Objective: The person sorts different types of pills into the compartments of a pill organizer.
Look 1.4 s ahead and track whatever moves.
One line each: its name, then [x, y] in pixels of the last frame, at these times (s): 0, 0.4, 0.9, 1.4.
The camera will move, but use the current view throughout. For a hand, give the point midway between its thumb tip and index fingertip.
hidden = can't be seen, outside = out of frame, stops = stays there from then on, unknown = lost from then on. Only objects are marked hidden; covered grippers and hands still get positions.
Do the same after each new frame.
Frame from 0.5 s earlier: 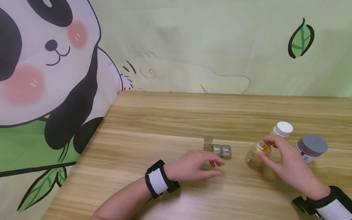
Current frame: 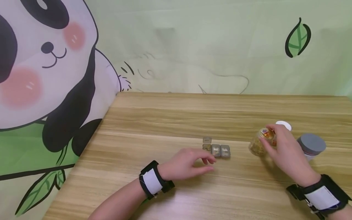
left hand: [209, 162] [202, 150] [200, 137] unknown
right hand: [255, 132] [236, 138] [210, 145] unknown

